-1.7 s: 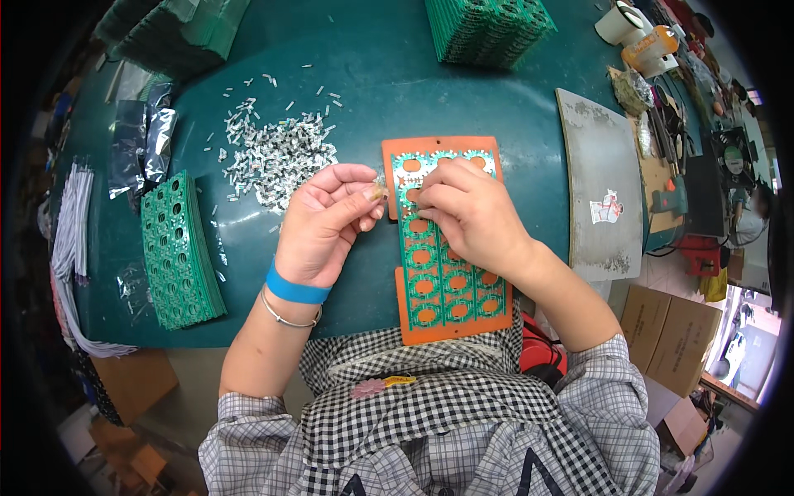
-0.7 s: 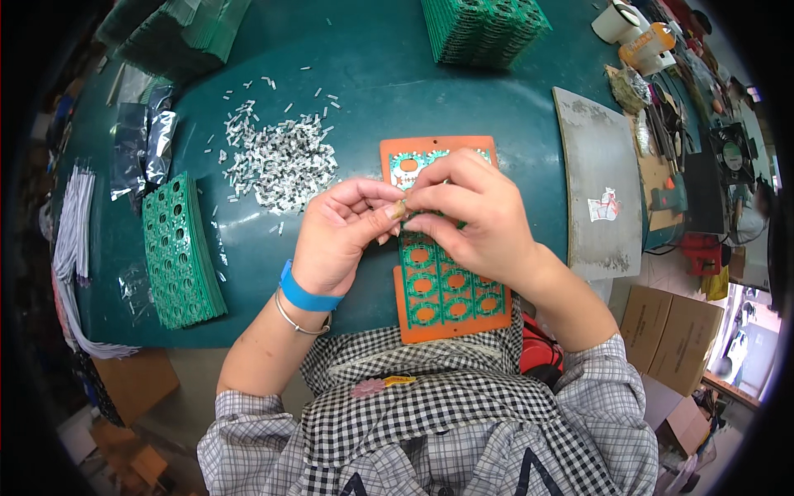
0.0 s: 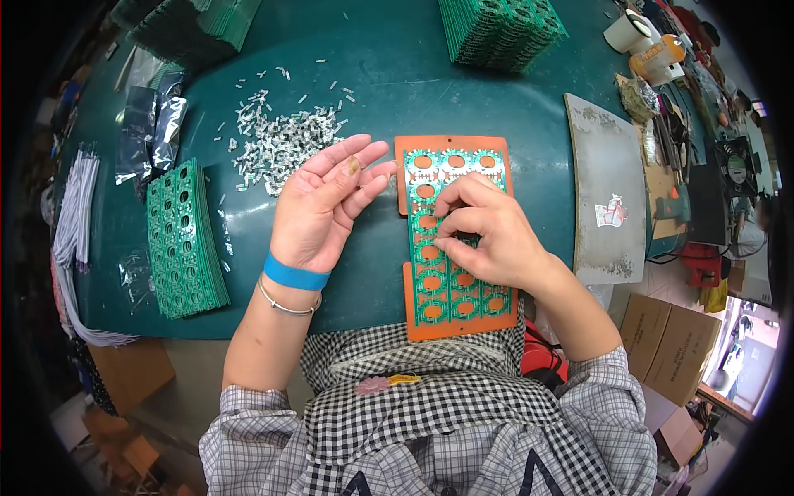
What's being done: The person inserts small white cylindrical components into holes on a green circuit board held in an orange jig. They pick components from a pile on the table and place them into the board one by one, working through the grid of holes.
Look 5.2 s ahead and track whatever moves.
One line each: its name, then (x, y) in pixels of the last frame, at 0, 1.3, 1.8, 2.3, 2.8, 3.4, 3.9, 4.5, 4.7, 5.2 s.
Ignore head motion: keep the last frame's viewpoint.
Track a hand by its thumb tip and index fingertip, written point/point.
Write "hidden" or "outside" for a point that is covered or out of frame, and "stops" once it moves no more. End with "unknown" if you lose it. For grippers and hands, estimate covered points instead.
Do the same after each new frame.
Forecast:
small white cylindrical component: (435, 239) (421, 228) (436, 268) (434, 264) (429, 266) hidden hidden hidden hidden hidden
small white cylindrical component: hidden hidden hidden hidden hidden hidden hidden (435, 227) (453, 242) (439, 295)
left hand: (353, 159)/(364, 141) (413, 224)/(423, 165) (356, 169)/(360, 132) (362, 176)/(359, 136) (376, 182)/(371, 140) (372, 170)/(389, 127) (424, 222)/(408, 133) (420, 223)/(428, 232) (397, 211)/(395, 195) (322, 163)/(316, 156)
right hand: (446, 238)/(450, 234) (434, 225)/(438, 212) (442, 269)/(448, 261) (441, 270)/(445, 257) (436, 273)/(445, 259) (423, 229)/(428, 211) (427, 205)/(432, 200) (443, 229)/(447, 216) (457, 249)/(467, 238) (448, 298)/(453, 296)

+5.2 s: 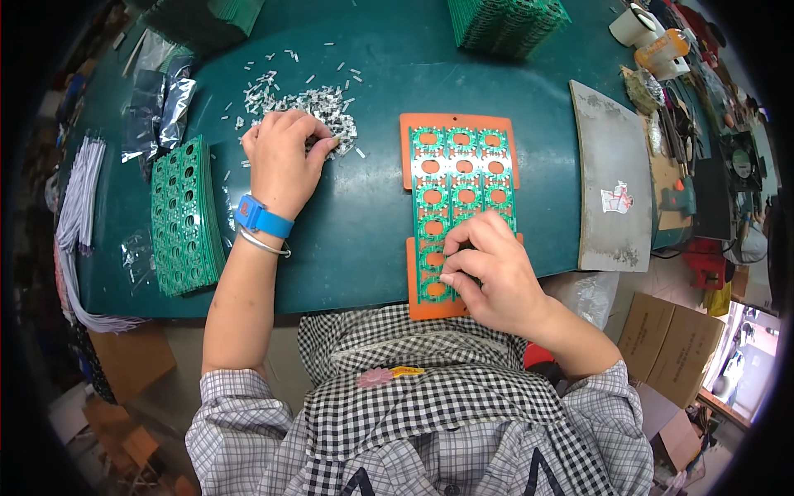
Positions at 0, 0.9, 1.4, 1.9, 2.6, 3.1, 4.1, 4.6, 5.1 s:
small white cylindrical component: hidden (339, 122) (440, 157) (470, 122) (460, 124) (456, 136) hidden hidden hidden
left hand: (327, 142)/(321, 135) (333, 126)/(337, 126) (427, 164)/(430, 162) (413, 160)/(417, 163) (417, 169)/(420, 171) (422, 173)/(426, 171) (381, 147)/(396, 129) (385, 142)/(395, 141) (404, 159)/(412, 162)
right hand: (451, 278)/(456, 274) (452, 265)/(453, 251) (449, 157)/(452, 147) (475, 125)/(483, 125) (468, 125)/(475, 122) (460, 136)/(466, 128) (475, 153)/(483, 151) (465, 157)/(471, 151) (439, 182)/(446, 166)

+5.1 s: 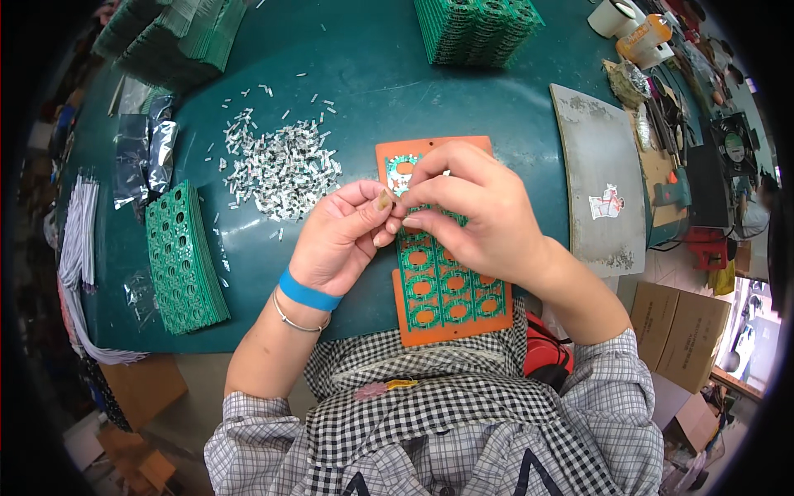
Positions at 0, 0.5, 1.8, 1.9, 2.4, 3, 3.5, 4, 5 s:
small white cylindrical component: (398, 208) (402, 190) (447, 202) hidden hidden hidden hidden hidden hidden
small white cylindrical component: hidden hidden hidden hidden (411, 211) (462, 233) (461, 234) hidden hidden
left hand: (383, 194)/(392, 195) (386, 198)/(394, 191) (372, 184)/(377, 183) (374, 185)/(378, 184) (397, 209)/(400, 204) (329, 168)/(337, 143) (335, 171)/(337, 140) (351, 181)/(363, 164) (356, 185)/(368, 153)
right hand: (418, 215)/(422, 201) (416, 194)/(423, 188) (454, 209)/(458, 195) (454, 214)/(457, 198) (423, 214)/(429, 199) (468, 232)/(479, 225) (468, 238)/(474, 229) (462, 241)/(466, 228) (474, 262)/(482, 259)

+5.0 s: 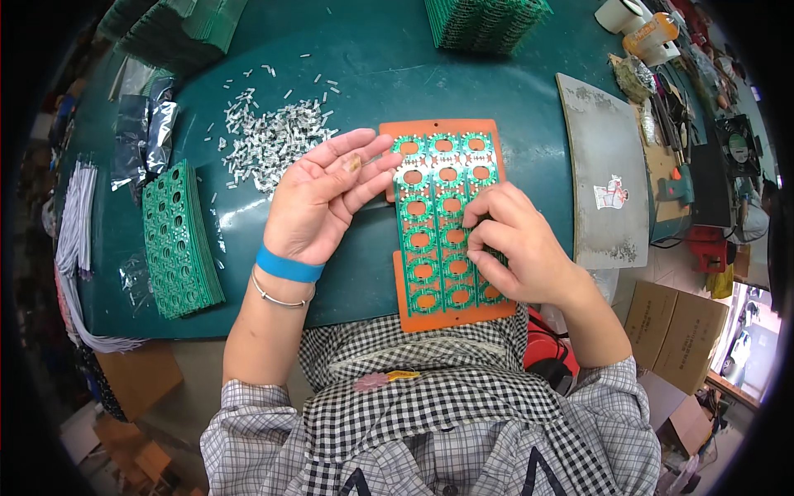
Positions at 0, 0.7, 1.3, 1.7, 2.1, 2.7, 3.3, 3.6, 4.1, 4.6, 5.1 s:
small white cylindrical component: hidden (339, 142) (424, 193) (424, 195) (461, 222) (462, 280) (460, 279) hidden hidden hidden hidden
left hand: (357, 164)/(370, 133) (344, 151)/(360, 130) (406, 198)/(417, 183) (412, 206)/(419, 198) (383, 183)/(400, 169) (336, 147)/(349, 120) (353, 165)/(359, 130) (361, 166)/(370, 129) (363, 159)/(391, 131) (379, 169)/(411, 173) (410, 209)/(424, 210)
right hand: (477, 245)/(485, 242) (469, 251)/(475, 244) (443, 204)/(451, 190) (431, 199)/(443, 190) (463, 227)/(477, 216) (469, 283)/(481, 276) (466, 284)/(474, 275) (468, 294)/(473, 286) (405, 190)/(400, 178) (399, 172)/(404, 162) (432, 204)/(434, 196)

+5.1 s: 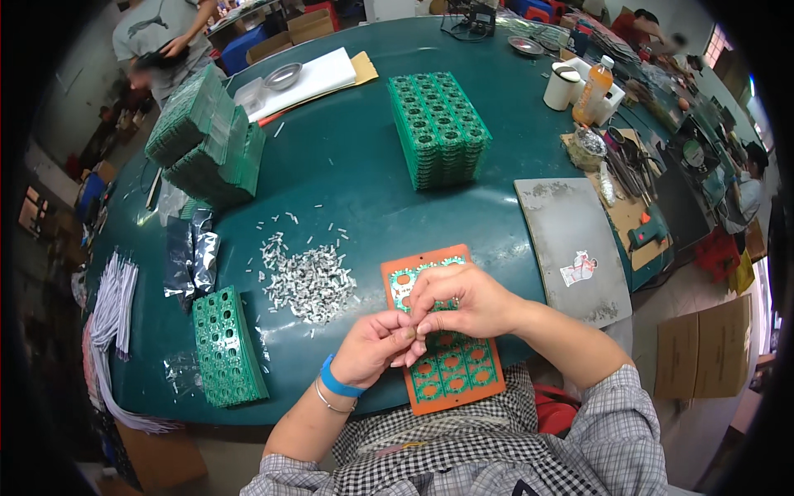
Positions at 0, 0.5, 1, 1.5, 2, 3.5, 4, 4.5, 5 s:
left hand: (407, 324)/(418, 323) (333, 287)/(340, 268) (330, 285)/(349, 275) (344, 285)/(357, 282) (382, 304)/(386, 305) (362, 296)/(357, 263) (394, 318)/(363, 257) (342, 307)/(344, 278) (328, 297)/(324, 292)
right hand: (420, 319)/(420, 313) (453, 252)/(459, 251) (453, 254)/(459, 252) (450, 261)/(457, 255) (417, 307)/(412, 296) (465, 282)/(465, 274) (405, 311)/(404, 305) (467, 284)/(474, 280) (473, 294)/(475, 291)

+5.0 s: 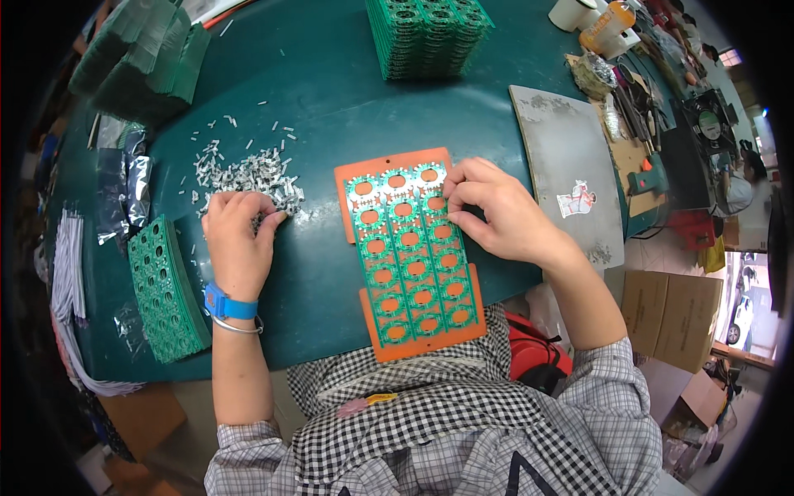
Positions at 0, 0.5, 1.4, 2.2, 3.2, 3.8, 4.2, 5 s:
small white cylindrical component: hidden (276, 199) (389, 257) (453, 242) hidden hidden hidden hidden
small white cylindrical component: hidden hidden hidden (308, 213) (389, 249) (448, 260) (462, 271) (455, 273)
left hand: (272, 214)/(267, 209) (270, 203)/(272, 201) (374, 249)/(388, 244) (296, 212)/(315, 198) (376, 250)/(381, 219) (359, 243)/(367, 232) (334, 224)/(345, 225) (340, 227)/(350, 229)
right hand: (454, 213)/(456, 209) (448, 218)/(449, 207) (405, 254)/(406, 246) (464, 244)/(466, 240) (399, 256)/(401, 240) (457, 260)/(464, 256) (473, 270)/(480, 269) (462, 278)/(466, 271)

